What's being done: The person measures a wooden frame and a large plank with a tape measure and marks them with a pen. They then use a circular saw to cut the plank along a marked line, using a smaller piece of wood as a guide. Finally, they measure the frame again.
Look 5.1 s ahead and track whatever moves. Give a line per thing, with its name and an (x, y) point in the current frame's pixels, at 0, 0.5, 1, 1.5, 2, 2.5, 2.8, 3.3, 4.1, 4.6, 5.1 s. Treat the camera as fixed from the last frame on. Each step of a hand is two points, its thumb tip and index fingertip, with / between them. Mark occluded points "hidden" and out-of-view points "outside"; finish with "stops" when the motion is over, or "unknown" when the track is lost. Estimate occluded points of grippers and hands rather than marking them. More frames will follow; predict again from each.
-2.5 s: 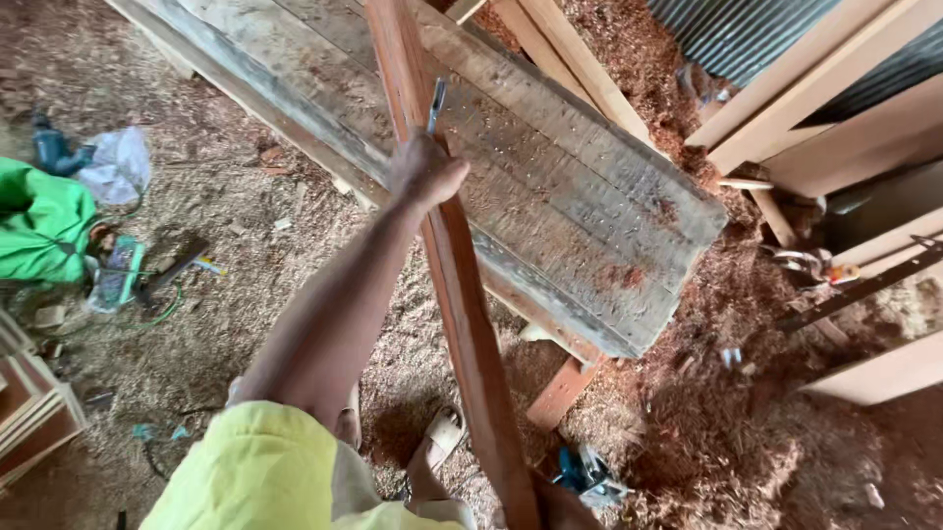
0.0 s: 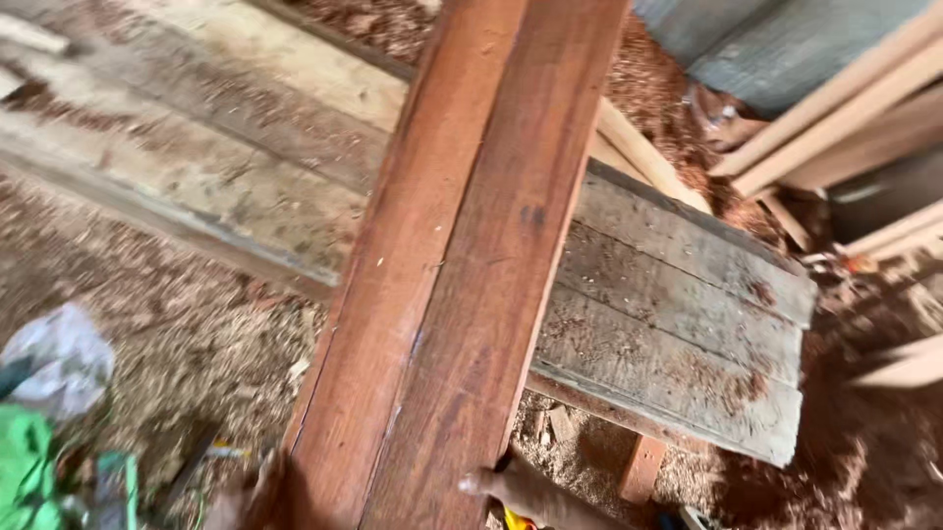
large reddish-brown plank: (442, 294) (468, 338) (515, 387) (507, 363) (531, 336) (541, 324) stops
silver pen: hidden hidden (382, 348) (579, 233) (620, 190) (596, 392) (497, 318) (175, 221) (414, 384) (589, 510) (642, 410)
yellow tape measure: (517, 518) outside outside (617, 483) (629, 484) (592, 435) (528, 355) (495, 318) (718, 429) (745, 438) (739, 431)
right hand: (462, 482)/(482, 488) (522, 511)/(556, 515) (609, 529)/(585, 495) (635, 424)/(611, 431) (627, 418)/(589, 426) (572, 445)/(585, 413) (513, 377)/(513, 354) (484, 321)/(486, 321) (699, 422)/(699, 421) (735, 430)/(739, 427) (731, 422)/(737, 425)

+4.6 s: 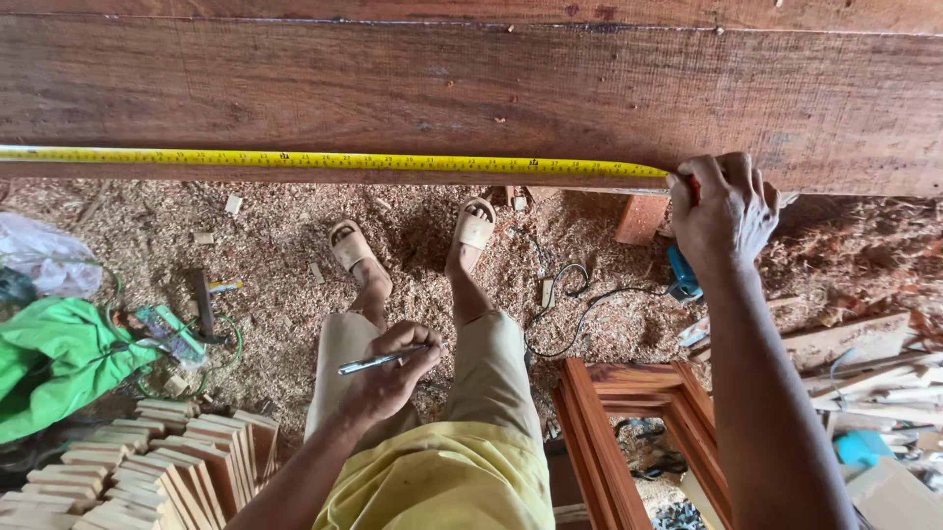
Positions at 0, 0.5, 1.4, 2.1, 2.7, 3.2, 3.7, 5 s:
silver pen: (383, 359) (442, 219) (523, 178) (521, 183) (516, 183) (459, 219) (104, 243) outside
yellow tape measure: (690, 187) (679, 179) (682, 173) (679, 175) (680, 177) (687, 189) (693, 316) outside
left hand: (439, 351)/(437, 357) (506, 211)/(506, 214) (571, 172)/(573, 168) (565, 173)/(571, 171) (567, 181)/(570, 177) (503, 224)/(517, 237) (96, 224)/(139, 232) outside
right hand: (675, 176)/(684, 171) (668, 167)/(677, 169) (666, 167)/(678, 169) (666, 171)/(675, 172) (667, 177)/(675, 176) (675, 192)/(675, 190) (664, 308)/(662, 313) outside

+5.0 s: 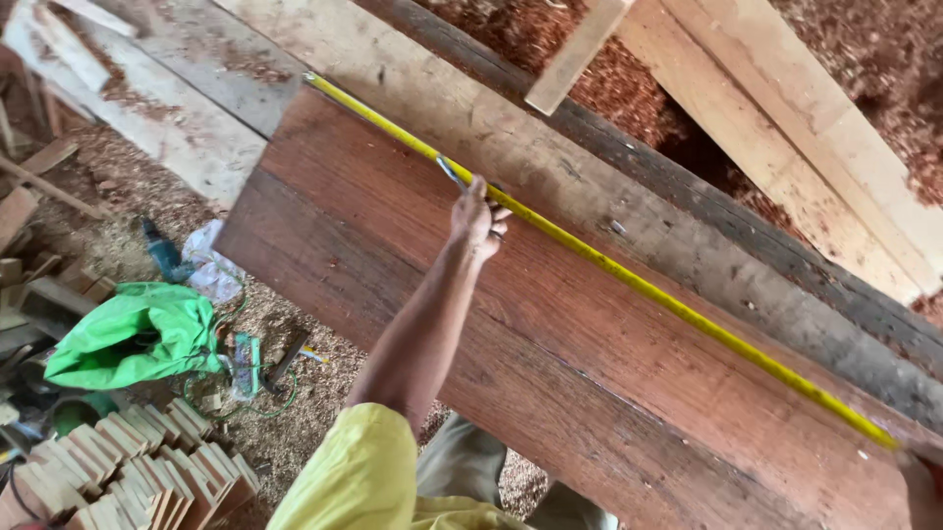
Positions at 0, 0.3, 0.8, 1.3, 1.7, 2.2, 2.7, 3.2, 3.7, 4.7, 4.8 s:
silver pen: (454, 175) (432, 220) (654, 431) (729, 397) (738, 352) (785, 363) (788, 361) (790, 362) (780, 361) (566, 419) (597, 431)
yellow tape measure: (917, 456) (900, 419) (869, 394) (863, 390) (862, 390) (860, 388) (856, 389) (853, 388) (854, 384) outside (681, 511)
left hand: (479, 175)/(496, 187) (457, 222)/(483, 232) (716, 433)/(714, 435) (782, 399)/(782, 407) (788, 355)/(788, 357) (830, 375)/(840, 376) (829, 373)/(844, 373) (834, 376)/(845, 376) (825, 374)/(836, 374) (605, 445)/(597, 450) (637, 458)/(635, 471)
right hand: (891, 449)/(907, 441) (885, 401)/(894, 400) (875, 393)/(878, 397) (860, 387)/(877, 396) (865, 389)/(880, 397) (859, 393)/(875, 394) (863, 391)/(876, 394) (862, 393)/(873, 394) (871, 388)/(874, 389) outside (658, 487)/(655, 499)

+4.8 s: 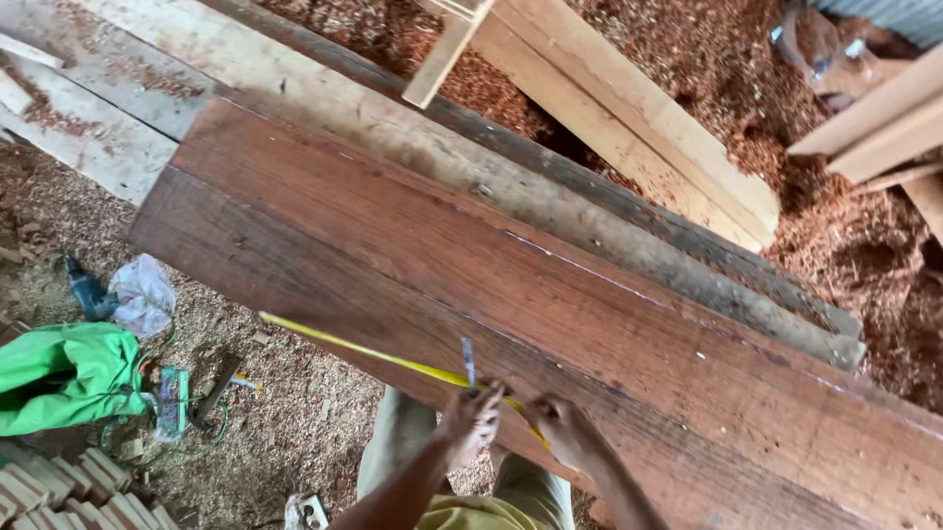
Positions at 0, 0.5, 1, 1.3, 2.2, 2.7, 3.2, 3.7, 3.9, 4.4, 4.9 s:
large reddish-brown plank: (604, 368) (604, 368) (604, 368) (604, 368) (604, 368) (621, 350) (634, 341) (670, 359) (681, 363) (698, 375) (678, 351)
silver pen: (469, 364) (339, 224) (129, 116) (126, 148) hidden hidden hidden hidden hidden hidden hidden
yellow tape measure: (551, 431) (376, 262) (176, 137) (168, 175) hidden hidden hidden hidden hidden hidden hidden
T-shaped wooden saw guide: (454, 32) (454, 32) outside outside (611, 205) (574, 232) (584, 240) (612, 284) (617, 290) (606, 276) (606, 276)
left hand: (503, 382)/(505, 397) (348, 232)/(377, 239) (139, 104)/(148, 148) (147, 174)/(141, 186) (682, 454)/(671, 408) (620, 473)/(629, 424) (619, 467)/(638, 417) (674, 499)/(685, 438) (661, 485)/(670, 436) (662, 488)/(670, 447) (651, 478)/(649, 441)
right hand: (524, 407)/(526, 421) (357, 219)/(351, 237) (413, 61)/(471, 71) (406, 38)/(413, 38) outside outside outside outside outside outside outside

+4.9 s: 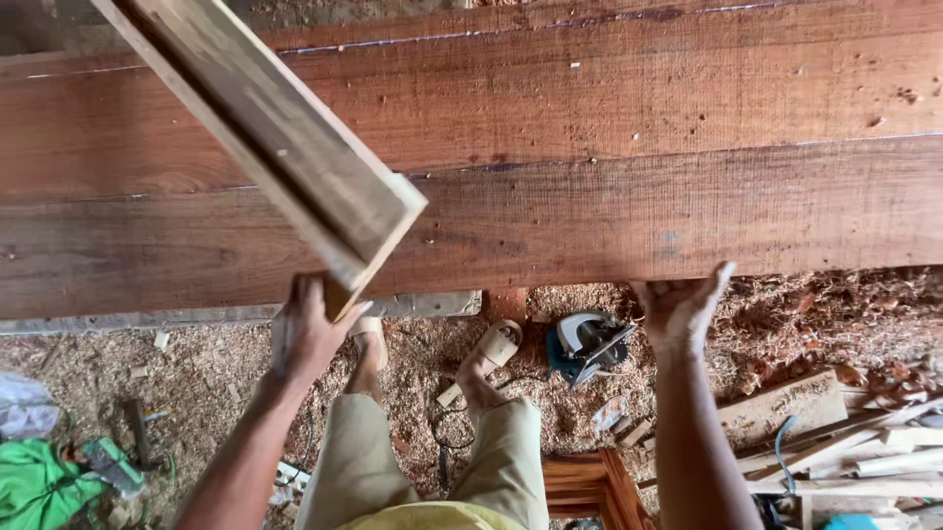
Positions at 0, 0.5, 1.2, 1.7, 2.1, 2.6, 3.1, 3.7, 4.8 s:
T-shaped wooden saw guide: (265, 132) (429, 170) (436, 178) (439, 153) (439, 164) (443, 170) (440, 166) (445, 197) (437, 161)
left hand: (363, 307)/(327, 275) (381, 363)/(372, 338) (387, 329)/(386, 286) (393, 321)/(388, 275) (389, 318)/(387, 273) (388, 319)/(389, 281) (382, 324)/(386, 285) (444, 181)/(379, 127) (422, 174)/(380, 131)
right hand: (728, 272)/(688, 252) (483, 333)/(501, 315) (479, 304)/(483, 310) (481, 299)/(489, 286) (481, 298)/(491, 281) (487, 300)/(498, 284) (483, 300)/(493, 284) (483, 303)/(485, 295) (483, 300)/(489, 284)

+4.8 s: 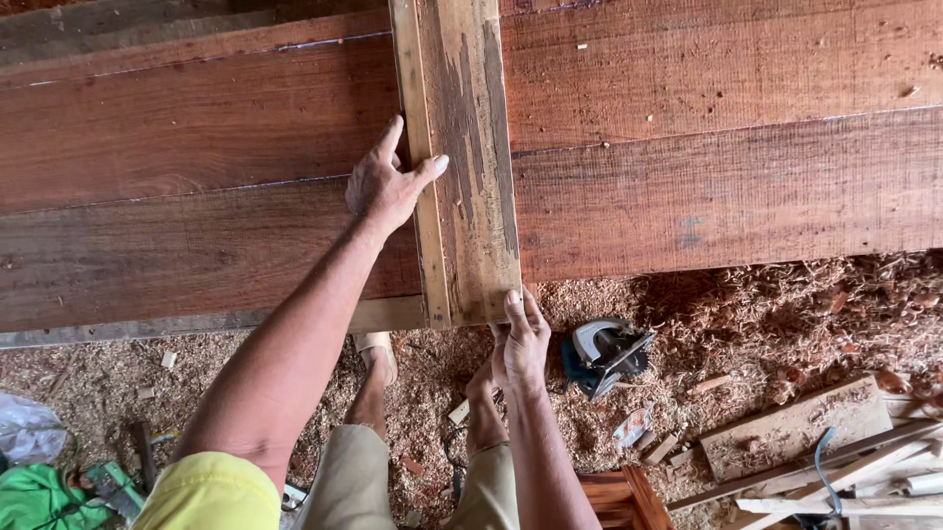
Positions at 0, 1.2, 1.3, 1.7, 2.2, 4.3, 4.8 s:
T-shaped wooden saw guide: (458, 147) (466, 178) (469, 188) (468, 181) (465, 148) (471, 197) (467, 173)
blue circular saw: (606, 356) (606, 356) (606, 356) (606, 356) (606, 356) (640, 420) (560, 505)
left hand: (444, 160)/(399, 120) (442, 157)/(399, 117) (443, 157)/(400, 117) (443, 157)/(402, 115) (435, 155)/(400, 108) (430, 217)/(424, 120) (441, 214)/(425, 106)
right hand: (509, 293)/(514, 278) (514, 297)/(511, 284) (514, 298)/(512, 283) (515, 296)/(512, 285) (525, 298)/(533, 284) (633, 445)/(637, 434) outside

